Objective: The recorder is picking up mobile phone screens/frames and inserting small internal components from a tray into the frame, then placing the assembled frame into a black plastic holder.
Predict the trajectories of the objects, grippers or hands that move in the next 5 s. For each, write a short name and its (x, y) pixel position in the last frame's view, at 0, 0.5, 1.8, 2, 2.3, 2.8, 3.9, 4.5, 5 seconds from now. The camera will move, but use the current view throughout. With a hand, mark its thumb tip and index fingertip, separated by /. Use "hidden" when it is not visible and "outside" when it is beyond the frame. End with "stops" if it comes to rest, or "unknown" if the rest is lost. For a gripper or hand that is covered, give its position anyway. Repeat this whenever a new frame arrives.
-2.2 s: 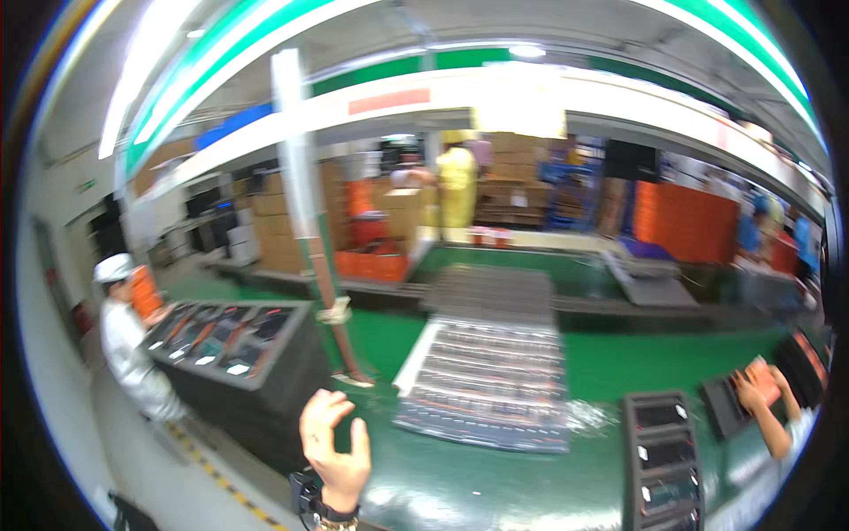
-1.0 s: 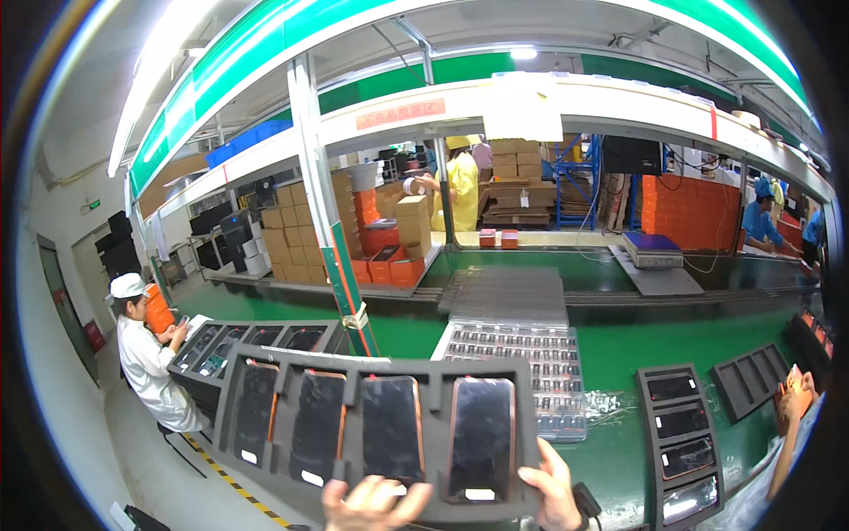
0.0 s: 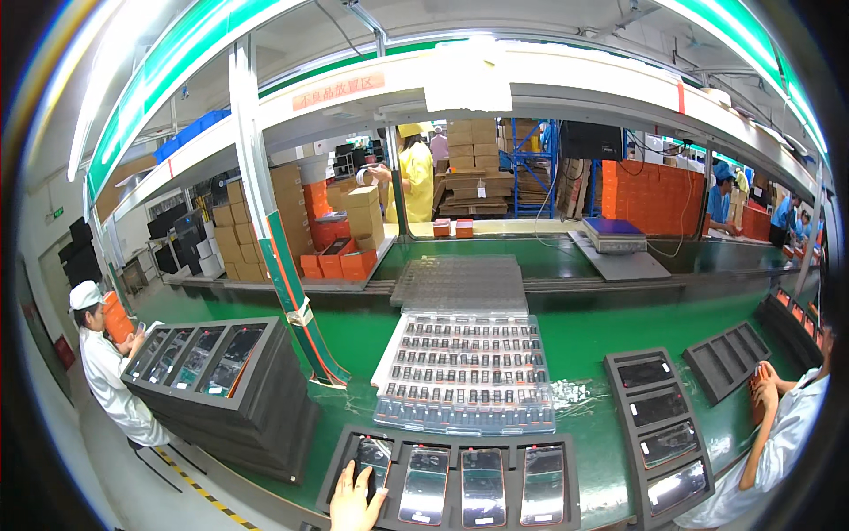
stack of orange-framed phones: hidden hidden hidden hidden hidden hidden hidden (495, 441) (533, 457)
left hand: (382, 493)/(364, 468) (381, 480)/(367, 461) (360, 475)/(346, 449) (372, 469)/(365, 457) (375, 466)/(373, 454) (402, 475)/(387, 457) (442, 465)/(452, 465) (470, 472)/(479, 472) (524, 473)/(528, 474)
right hand: outside (471, 500)/(465, 500) outside (583, 523)/(568, 516) (565, 480)/(574, 462) (536, 488)/(543, 475) (546, 480)/(545, 478) stops

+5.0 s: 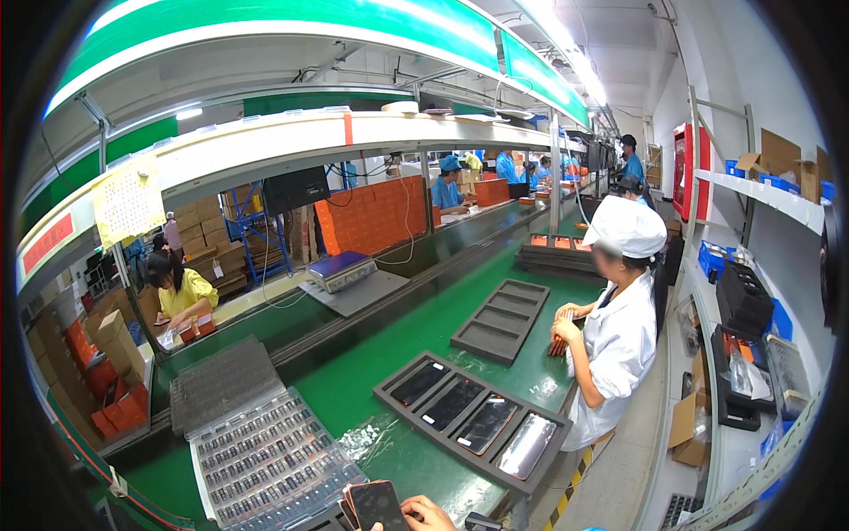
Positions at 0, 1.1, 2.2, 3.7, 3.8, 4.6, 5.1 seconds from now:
stack of orange-framed phones: (374, 508) outside stops
left hand: (377, 526)/(383, 523) outside outside stops
right hand: (404, 517)/(401, 513) (367, 525)/(356, 518) (323, 468)/(318, 467) (299, 479)/(293, 481) stops

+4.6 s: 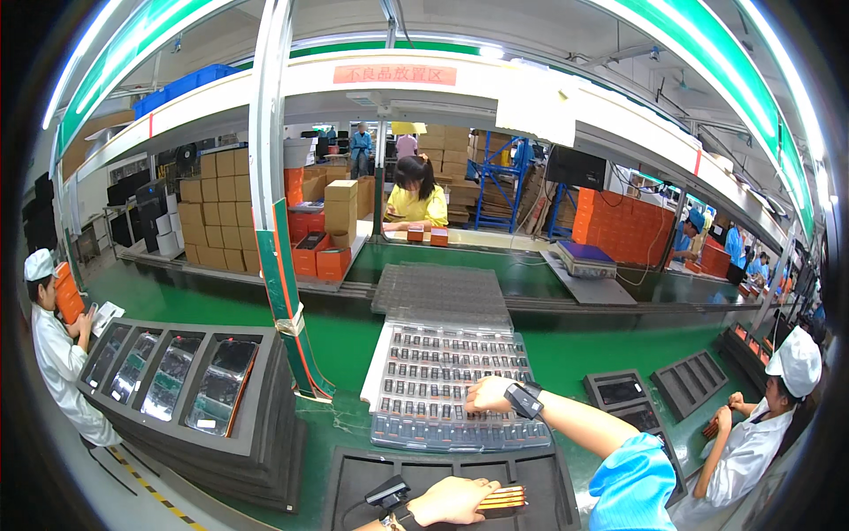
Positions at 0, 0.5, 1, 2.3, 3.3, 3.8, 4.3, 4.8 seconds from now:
small SIM card tray: hidden hidden hidden hidden (550, 478) (550, 478) (545, 482) (528, 496)
right hand: (480, 409)/(474, 408) (478, 411)/(471, 409) (492, 413)/(490, 408) (554, 481)/(558, 482) (511, 509)/(513, 499) (503, 514)/(509, 499) (544, 488)/(552, 483) (534, 492)/(541, 494)

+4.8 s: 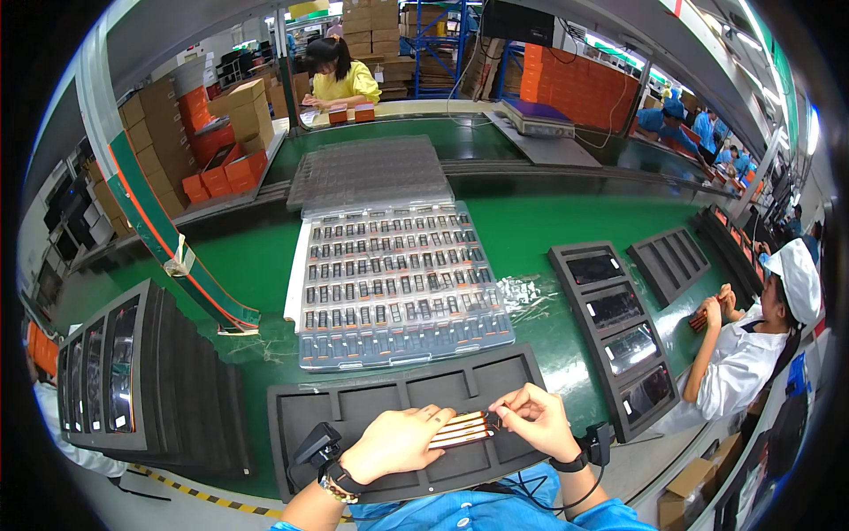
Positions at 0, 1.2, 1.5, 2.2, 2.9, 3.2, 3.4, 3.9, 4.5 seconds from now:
stack of orange-framed phones: (452, 430) (451, 431) (452, 429) (455, 431) (445, 428) (460, 416) stops
right hand: (500, 412)/(509, 413) (474, 442)/(477, 427) (498, 418)/(492, 399) (497, 422)/(500, 412) (467, 448)/(468, 433) (477, 444)/(478, 429) (490, 409)/(494, 401) (484, 424)/(494, 413) (494, 411)/(504, 408)

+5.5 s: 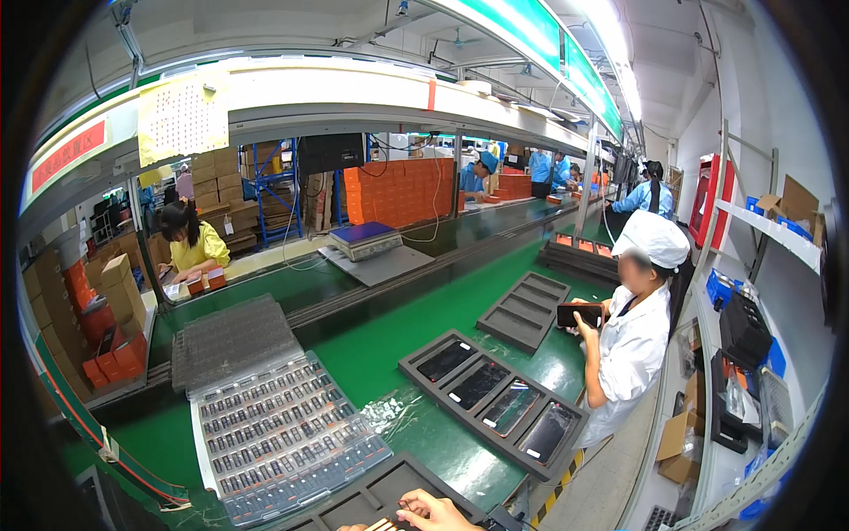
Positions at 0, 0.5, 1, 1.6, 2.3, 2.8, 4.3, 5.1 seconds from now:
right hand: (402, 511)/(404, 503) (405, 510)/(394, 495) (405, 512)/(398, 498) (404, 513)/(401, 509) (414, 502)/(417, 498) (409, 518)/(409, 514) outside outside

